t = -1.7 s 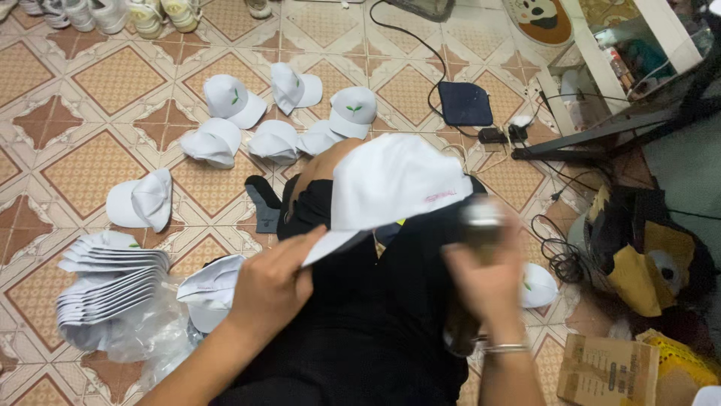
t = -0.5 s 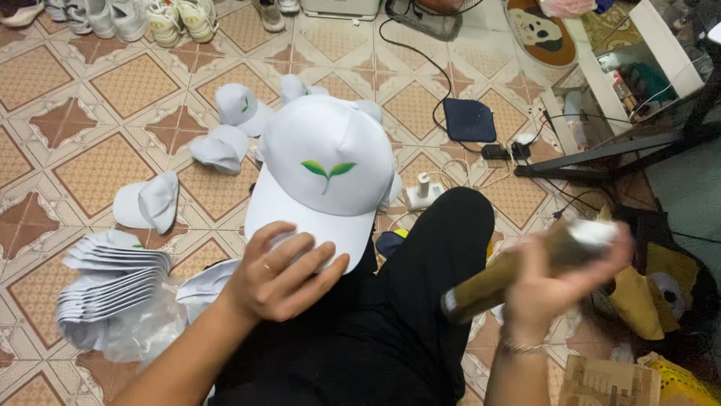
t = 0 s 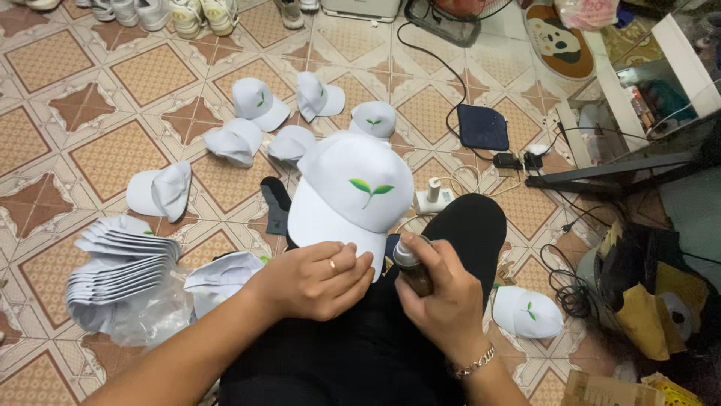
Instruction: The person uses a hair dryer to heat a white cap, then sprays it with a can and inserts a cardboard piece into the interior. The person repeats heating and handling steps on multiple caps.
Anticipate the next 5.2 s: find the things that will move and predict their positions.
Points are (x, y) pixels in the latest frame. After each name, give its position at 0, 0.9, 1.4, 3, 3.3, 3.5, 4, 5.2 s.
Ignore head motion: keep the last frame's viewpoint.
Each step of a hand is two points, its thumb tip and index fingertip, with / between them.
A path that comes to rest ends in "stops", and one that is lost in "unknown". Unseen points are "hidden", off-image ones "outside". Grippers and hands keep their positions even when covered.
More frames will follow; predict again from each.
white cap with green sprout logo: (351, 201) (365, 202) (364, 201) hidden (349, 67) (356, 66) (341, 64) (452, 251)
spray can: (412, 266) (427, 230) (431, 248) hidden hidden hidden hidden (577, 293)
brown cardboard strip: hidden hidden hidden (371, 181) (371, 181) (371, 181) (366, 207) (448, 220)
left hand: (353, 279)/(368, 263) (363, 299)/(381, 277) (366, 284)/(378, 267) unknown
right hand: (418, 262)/(431, 227) (414, 236)/(429, 195) (426, 244)/(446, 207) (516, 285)/(522, 287) (551, 206)/(556, 201) (388, 196)/(385, 207) (354, 206)/(362, 203) (458, 245)/(456, 229)

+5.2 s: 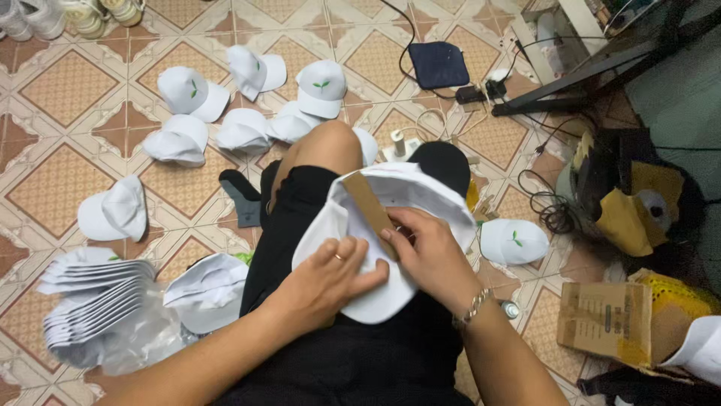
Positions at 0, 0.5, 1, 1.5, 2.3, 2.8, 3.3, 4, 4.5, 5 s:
white cap with green sprout logo: (383, 237) (372, 244) (372, 239) (378, 253) (370, 254) (328, 202) (332, 204) (356, 205) (345, 210) (351, 210)
brown cardboard strip: (370, 206) (362, 228) (351, 239) (363, 262) (338, 266) (318, 234) (333, 235) (352, 237) (357, 241) (362, 245)
left hand: (342, 284)/(379, 260) (358, 336)/(369, 258) (361, 334)/(372, 283) (323, 271)/(311, 229) (337, 290)/(324, 255) (302, 245)/(278, 235) (309, 226)/(276, 198) (321, 222)/(261, 188) (330, 233)/(305, 211) (331, 229)/(303, 211)
right hand: (384, 233)/(382, 213) (380, 242)/(366, 218) (361, 253)/(353, 231) (368, 269)/(359, 259) (350, 289)/(330, 257) (389, 255)/(453, 219) (360, 255)/(366, 249) (387, 230)/(392, 231) (386, 239)/(396, 239) (382, 236)/(396, 237)

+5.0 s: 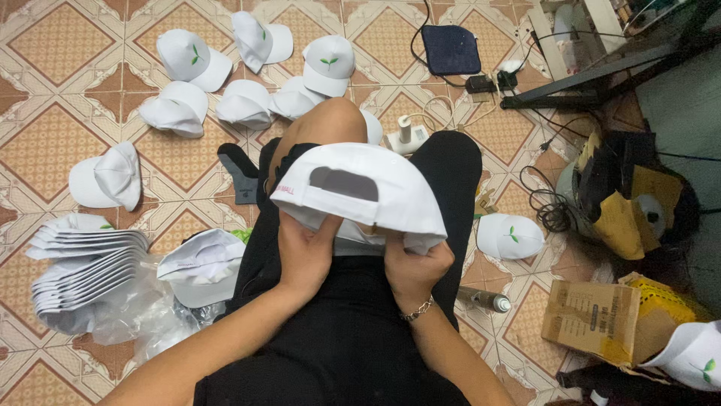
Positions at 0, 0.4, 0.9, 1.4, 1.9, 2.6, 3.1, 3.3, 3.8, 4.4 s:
white cap with green sprout logo: (360, 194) (373, 188) (312, 195) (304, 227) (344, 233) (351, 237) (364, 231) (353, 222) (345, 243) (359, 284)
left hand: (339, 212)/(311, 192) (355, 263)/(372, 247) (345, 229)/(345, 208) (333, 211)/(358, 195) (321, 214)/(364, 206) (303, 204)/(368, 210) (291, 210)/(345, 210) (282, 207)/(335, 202) (278, 227)/(335, 225) (286, 255)/(344, 247)
right hand: (390, 222)/(403, 224) (399, 217)/(415, 215) (320, 292)/(415, 203) (363, 245)/(365, 236) (428, 227)/(370, 205) (438, 219)/(396, 195) (435, 214)/(396, 191) (432, 212)/(378, 196) (394, 266)/(375, 237) (400, 257)/(383, 239)

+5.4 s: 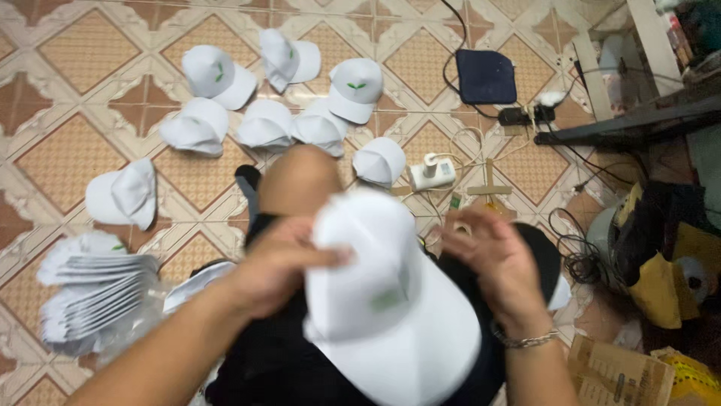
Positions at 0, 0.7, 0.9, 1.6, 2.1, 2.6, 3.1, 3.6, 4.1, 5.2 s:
white cap with green sprout logo: (385, 299) (276, 55) (274, 73) (312, 51) stops
white handheld steamer (hair dryer-like): (434, 173) (434, 173) (440, 148) (478, 88) (480, 155) (447, 161) (446, 162) (465, 120) (494, 138) (445, 123)
white oval steamer water tank: (416, 177) (416, 177) (424, 158) (471, 56) (488, 113) (452, 128) (449, 127) (468, 124) (553, 144) (452, 156)
left hand: (348, 252)/(366, 240) (259, 53)/(269, 58) (254, 74)/(261, 84) (399, 64)/(399, 16) (511, 127)/(527, 71) (460, 131)/(477, 88) (455, 123)/(481, 74) (467, 135)/(482, 56) (384, 14)/(435, 7) (466, 153)/(472, 140)
right hand: (479, 232)/(464, 212) (449, 150)/(451, 146) (418, 153)/(422, 146) (505, 113)/(505, 103) (452, 175)/(459, 162) (423, 176)/(429, 164) (438, 166)/(431, 166) (446, 169)/(449, 151) (475, 175)/(467, 164) (424, 180)/(436, 155)

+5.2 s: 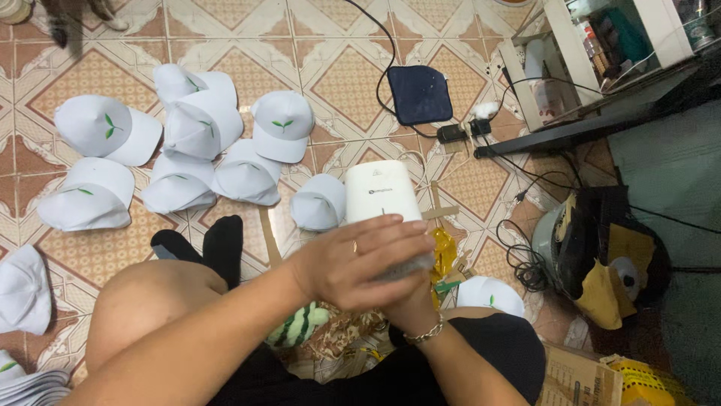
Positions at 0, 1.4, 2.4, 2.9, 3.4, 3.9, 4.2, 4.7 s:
white handheld steamer (hair dryer-like): (383, 203) (447, 193) (549, 217) (523, 196) (485, 177) (459, 190) (543, 227) (432, 199)
white oval steamer water tank: (394, 257) (412, 325) (421, 338) (413, 313) (368, 247) (268, 149) (256, 150) (278, 167)
left hand: (410, 280)/(416, 271) (397, 352)/(407, 349) (417, 371)/(442, 357) (419, 341)/(419, 346) (401, 279)/(376, 245) (257, 138)/(242, 126) (233, 129)/(243, 115) (254, 140)/(283, 140)
right hand: (367, 266)/(377, 239) (402, 239)/(414, 224) (540, 303)/(527, 298) (472, 234)/(476, 232) (448, 231)/(451, 228) (434, 234)/(433, 239) (461, 227)/(451, 244) (414, 247)/(415, 259)

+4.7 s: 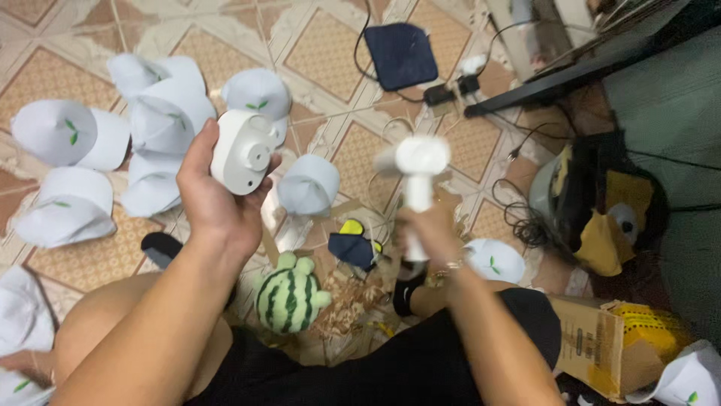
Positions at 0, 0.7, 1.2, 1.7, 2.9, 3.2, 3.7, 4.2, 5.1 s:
white handheld steamer (hair dryer-like): (417, 164) (433, 155) (430, 161) (452, 150) (543, 196) (511, 172) (467, 180) (446, 184) (435, 182)
white oval steamer water tank: (242, 151) (271, 158) (291, 163) (300, 166) (309, 162) (305, 171) (325, 191) (336, 196) (339, 208)
left hand: (209, 124)/(243, 119) (243, 130)/(275, 129) (252, 126)/(303, 140) (252, 131)/(310, 152) (278, 141)/(322, 133) (265, 143)/(336, 134) (316, 178)/(347, 155) (322, 176)/(363, 177) (315, 171)/(370, 166)
right hand: (404, 216)/(406, 228) (433, 213)/(411, 193) (428, 213)/(404, 195) (481, 211)/(440, 213) (557, 280)/(519, 292) (516, 257)/(502, 269) (504, 240)/(491, 278) (482, 250)/(466, 287) (451, 244)/(432, 270)

